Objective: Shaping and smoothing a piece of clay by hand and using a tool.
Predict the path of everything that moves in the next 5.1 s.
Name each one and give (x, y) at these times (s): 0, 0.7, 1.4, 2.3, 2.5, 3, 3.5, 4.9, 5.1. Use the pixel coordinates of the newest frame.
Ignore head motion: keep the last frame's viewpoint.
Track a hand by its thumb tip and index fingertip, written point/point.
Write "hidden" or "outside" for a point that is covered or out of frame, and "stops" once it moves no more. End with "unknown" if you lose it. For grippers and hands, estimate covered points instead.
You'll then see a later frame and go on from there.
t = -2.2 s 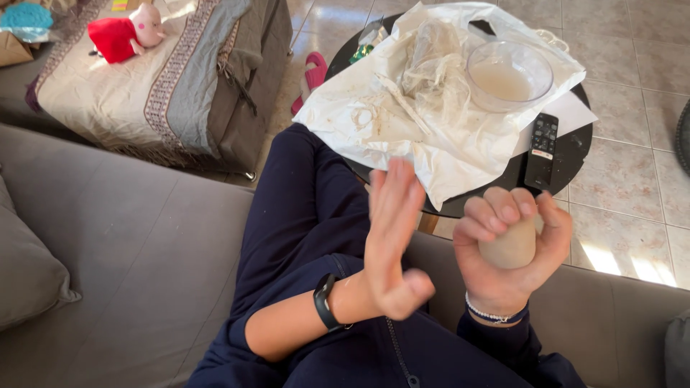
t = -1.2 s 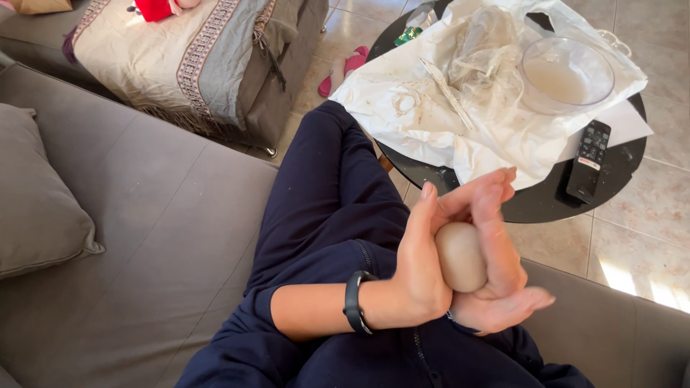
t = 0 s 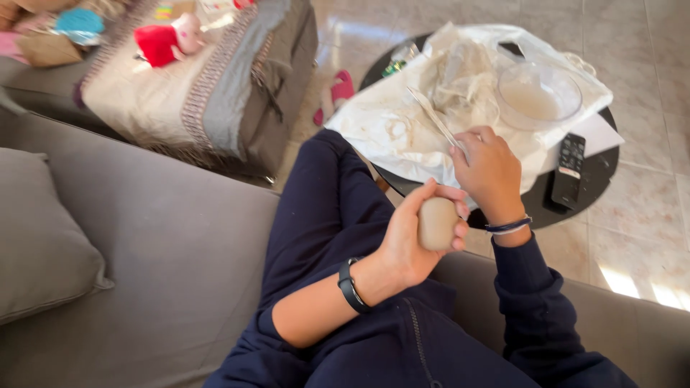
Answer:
ball of grey-beige clay: (437, 223) (461, 258) (486, 185) (468, 209) (458, 211) (496, 242) (511, 256) (525, 264) (521, 252)
white plastic sculpting knife: (438, 121) (517, 158) (652, 221) outside outside (649, 237) (645, 314) (634, 326) (606, 339)
left hand: (430, 183)/(455, 195) (464, 302)/(459, 203) (533, 221)/(500, 139) (517, 238)/(483, 164) (505, 238)/(475, 167) (533, 272)/(523, 205) (538, 287)/(538, 231) (542, 287)/(560, 240) (535, 273)/(549, 225)
right hand: (450, 149)/(452, 143) (514, 121)/(519, 116) outside/(673, 233) outside outside (675, 298)/(635, 275) outside/(655, 321) outside/(630, 339) outside/(610, 348)

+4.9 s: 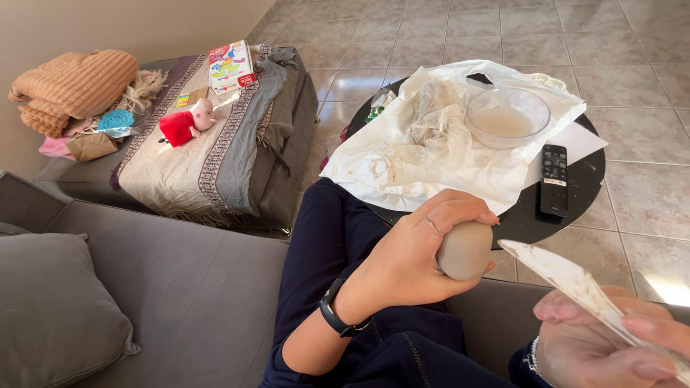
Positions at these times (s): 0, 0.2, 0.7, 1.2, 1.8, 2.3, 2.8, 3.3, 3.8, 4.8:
ball of grey-beige clay: (465, 250) (463, 240) (455, 229) (458, 230) (459, 234) (467, 238) (471, 241) (464, 240) (460, 232) (464, 232)
white plastic sculpting knife: (588, 295) (567, 314) (539, 303) (541, 303) (560, 308) (575, 303) (577, 304) (640, 190) (593, 143) (555, 158)
left hand: (489, 270)/(483, 221) (483, 259)/(478, 211) (470, 244)/(470, 191) (472, 245)/(472, 192) (473, 245)/(473, 195) (478, 249)/(481, 203) (481, 252)/(488, 206) (470, 254)/(482, 201) (472, 244)/(476, 195) (476, 243)/(480, 194)
right hand: (669, 359)/(605, 314) (656, 383)/(584, 326) (570, 358)/(558, 315) (573, 345)/(559, 308) (645, 375)/(622, 325) (669, 378)/(634, 313) (655, 375)/(622, 314) outside/(655, 245) (612, 132)/(581, 140) (561, 146)/(538, 159)

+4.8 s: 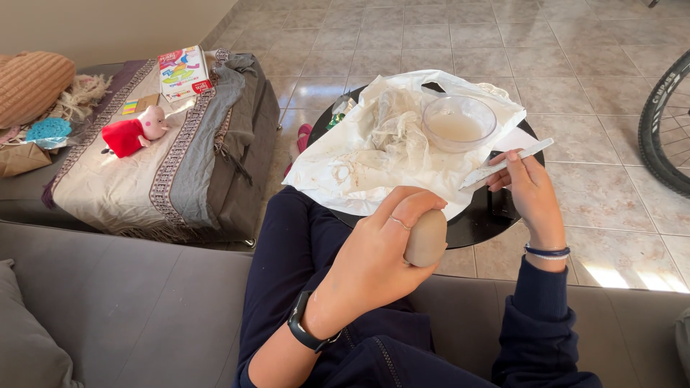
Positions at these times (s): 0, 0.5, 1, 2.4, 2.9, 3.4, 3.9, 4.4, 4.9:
ball of grey-beige clay: (426, 238) (424, 240) (424, 240) (423, 242) (421, 241) (429, 242) (438, 247) stops
white plastic sculpting knife: (507, 163) (500, 163) (497, 164) (499, 166) (553, 181) (567, 288) (543, 309) (535, 306) (526, 307)
left hand: (438, 248)/(440, 200) (446, 257)/(441, 205) (446, 257)/(441, 205) (447, 260)/(440, 208) (442, 258)/(438, 206) (437, 254)/(445, 206) (445, 255)/(455, 209) stops
right hand: (511, 151)/(492, 164) (506, 150)/(487, 163) (501, 153)/(485, 165) (505, 157)/(487, 167) (557, 174)/(535, 176) (611, 295)/(589, 269) (598, 334)/(578, 304) (577, 332)/(573, 306) (569, 333)/(561, 308)

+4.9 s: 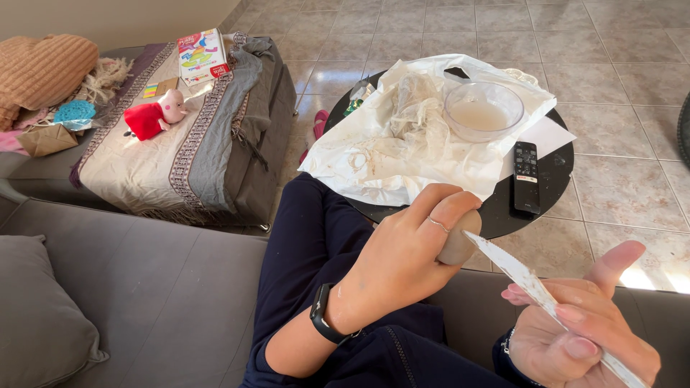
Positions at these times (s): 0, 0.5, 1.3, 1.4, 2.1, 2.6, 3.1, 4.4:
white plastic sculpting knife: (552, 306) (543, 305) (541, 305) (542, 305) (536, 314) (550, 318) (587, 278) (579, 244)
left hand: (468, 249)/(476, 200) (467, 248)/(473, 200) (469, 249)/(471, 198) (469, 248)/(470, 198) (478, 259)/(476, 201) (479, 262)/(478, 201) (483, 266)/(474, 199) (495, 278)/(490, 209)
right hand: (599, 335)/(591, 309) (590, 338)/(583, 310) (587, 343)/(568, 307) (586, 342)/(566, 307) (580, 344)/(560, 317) (594, 344)/(565, 314) (624, 312)/(600, 276) (622, 253)/(575, 255)

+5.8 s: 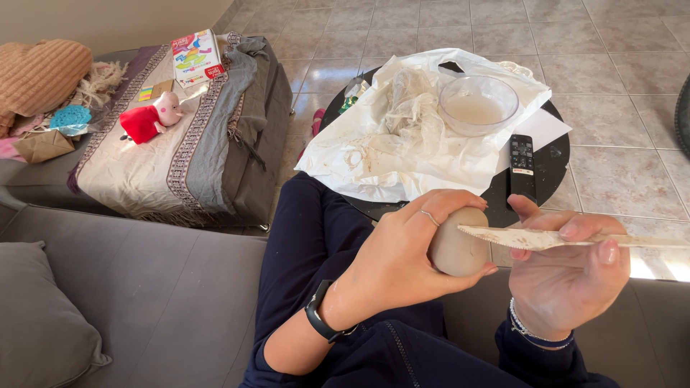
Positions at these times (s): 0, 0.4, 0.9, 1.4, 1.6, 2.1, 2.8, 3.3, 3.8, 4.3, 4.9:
ball of grey-beige clay: (459, 242) (449, 235) (447, 234) (436, 225) (447, 232) (451, 235) (454, 242) (459, 242) (406, 213) (432, 222) (450, 251)
white plastic sculpting knife: (569, 238) (560, 245) (557, 251) (556, 257) (554, 233) (526, 232) (552, 266) (571, 288) (455, 163) (431, 167) (431, 167)
left hand: (490, 272)/(476, 199) (484, 263)/(466, 194) (474, 262)/(462, 192) (475, 253)/(453, 187) (480, 264)/(460, 193) (485, 271)/(465, 196) (492, 282)/(473, 210) (489, 280)/(472, 209) (452, 240)/(424, 177) (467, 252)/(441, 184) (480, 288)/(465, 223)
right hand: (615, 245)/(568, 248) (600, 246)/(556, 253) (594, 250)/(552, 259) (600, 252)/(553, 261) (610, 241)/(566, 240) (589, 240)/(544, 239) (603, 275)/(559, 257) (628, 290)/(580, 278) (461, 175)/(464, 142) (480, 179)/(465, 144) (525, 305)/(465, 234)

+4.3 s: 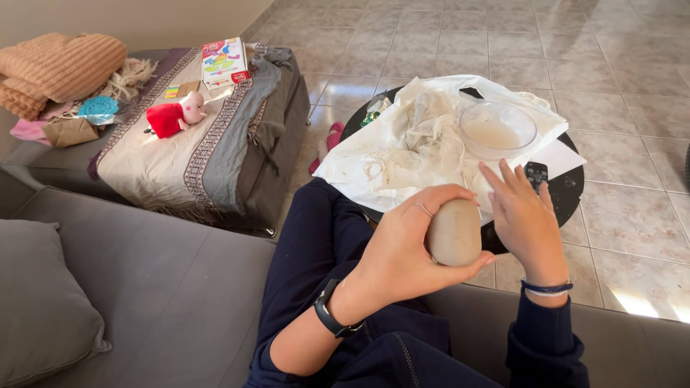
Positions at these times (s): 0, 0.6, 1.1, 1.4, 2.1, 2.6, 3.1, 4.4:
ball of grey-beige clay: (455, 233) (472, 262) (470, 265) (471, 265) (473, 273) (471, 269) (464, 258) (469, 274)
left hand: (488, 265)/(467, 197) (499, 301)/(488, 236) (496, 303)/(490, 234) (488, 302)/(490, 238) (499, 314)/(489, 248) (502, 304)/(486, 235) (498, 295)/(477, 227) (505, 315)/(479, 251)
right hand: (497, 198)/(485, 163) (547, 319)/(486, 248) (546, 324)/(478, 268) (533, 330)/(477, 286) (528, 327)/(480, 294) (552, 306)/(491, 239) (529, 340)/(475, 306) (521, 347)/(486, 261)

